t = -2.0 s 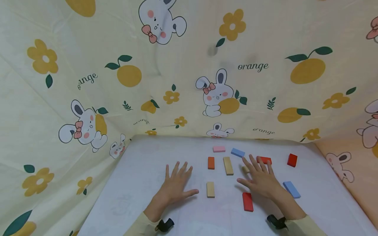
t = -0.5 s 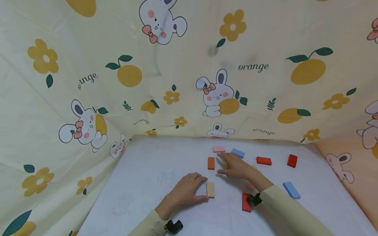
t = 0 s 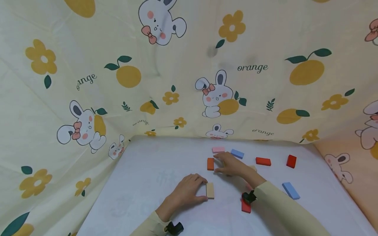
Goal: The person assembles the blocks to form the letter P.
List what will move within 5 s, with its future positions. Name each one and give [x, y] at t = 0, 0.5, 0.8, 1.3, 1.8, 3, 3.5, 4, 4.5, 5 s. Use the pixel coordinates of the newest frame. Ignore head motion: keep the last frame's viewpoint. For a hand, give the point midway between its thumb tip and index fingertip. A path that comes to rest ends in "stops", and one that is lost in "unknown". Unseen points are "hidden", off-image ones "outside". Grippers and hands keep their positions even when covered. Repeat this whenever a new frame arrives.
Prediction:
plain wooden block: [210, 191] [210, 191] [209, 192] [208, 197] [209, 203] [210, 208] [210, 209] [210, 212] stops
orange block: [210, 164] [210, 164] [211, 165] [213, 169] [213, 176] [211, 190] [211, 192] [211, 195] stops
left hand: [211, 190] [210, 190] [210, 191] [208, 195] [209, 202] [210, 207] [210, 209] [211, 212] [210, 210] [212, 200]
right hand: [217, 164] [216, 165] [216, 166] [218, 168] [219, 176] [217, 191] [217, 194] [217, 196] [218, 193] [234, 176]

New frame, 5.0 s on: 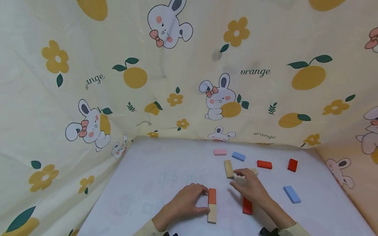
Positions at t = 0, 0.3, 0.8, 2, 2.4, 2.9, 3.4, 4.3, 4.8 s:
plain wooden block: [255, 171] [255, 171] [251, 172] [250, 172] [248, 171] [239, 168] [229, 172] [217, 177] [213, 181]
right hand: [235, 178] [245, 175] [255, 173] [254, 174] [253, 173] [244, 170] [234, 173] [221, 178] [218, 181]

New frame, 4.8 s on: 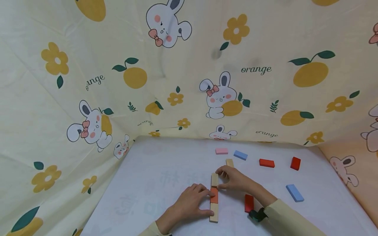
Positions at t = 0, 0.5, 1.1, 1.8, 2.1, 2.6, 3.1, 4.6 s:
left hand: [217, 204] [217, 204] [218, 202] [217, 194] stops
right hand: [220, 180] [219, 181] [219, 181] [226, 161] [228, 156] [226, 155] stops

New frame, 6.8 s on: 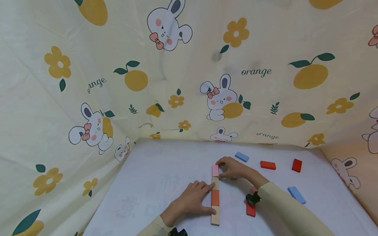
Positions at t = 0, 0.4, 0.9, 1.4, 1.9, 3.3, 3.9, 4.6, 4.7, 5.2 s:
long plain wooden block: [233, 174] [233, 174] [233, 174] [233, 174] [233, 174] [231, 169] [223, 162] [218, 157] stops
right hand: [220, 171] [220, 171] [220, 171] [223, 165] [231, 166] [235, 169] [228, 162] [223, 156] stops

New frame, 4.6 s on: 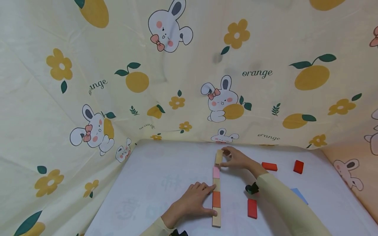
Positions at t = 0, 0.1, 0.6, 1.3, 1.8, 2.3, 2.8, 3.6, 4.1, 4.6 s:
left hand: [220, 199] [220, 199] [220, 199] [220, 199] [220, 199] [221, 197] [220, 195] [220, 191] stops
right hand: [224, 157] [223, 157] [222, 158] [221, 159] [221, 159] [222, 159] [227, 155] [243, 156] [248, 160] [247, 158]

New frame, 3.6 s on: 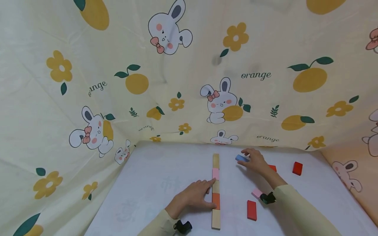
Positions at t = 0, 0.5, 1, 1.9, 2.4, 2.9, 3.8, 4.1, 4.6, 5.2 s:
light blue block: [242, 159] [242, 159] [241, 158] [231, 157] [227, 157] stops
right hand: [243, 157] [247, 161] [246, 159] [237, 157] [232, 156] [231, 156] [230, 156] [233, 155] [249, 156] [265, 164]

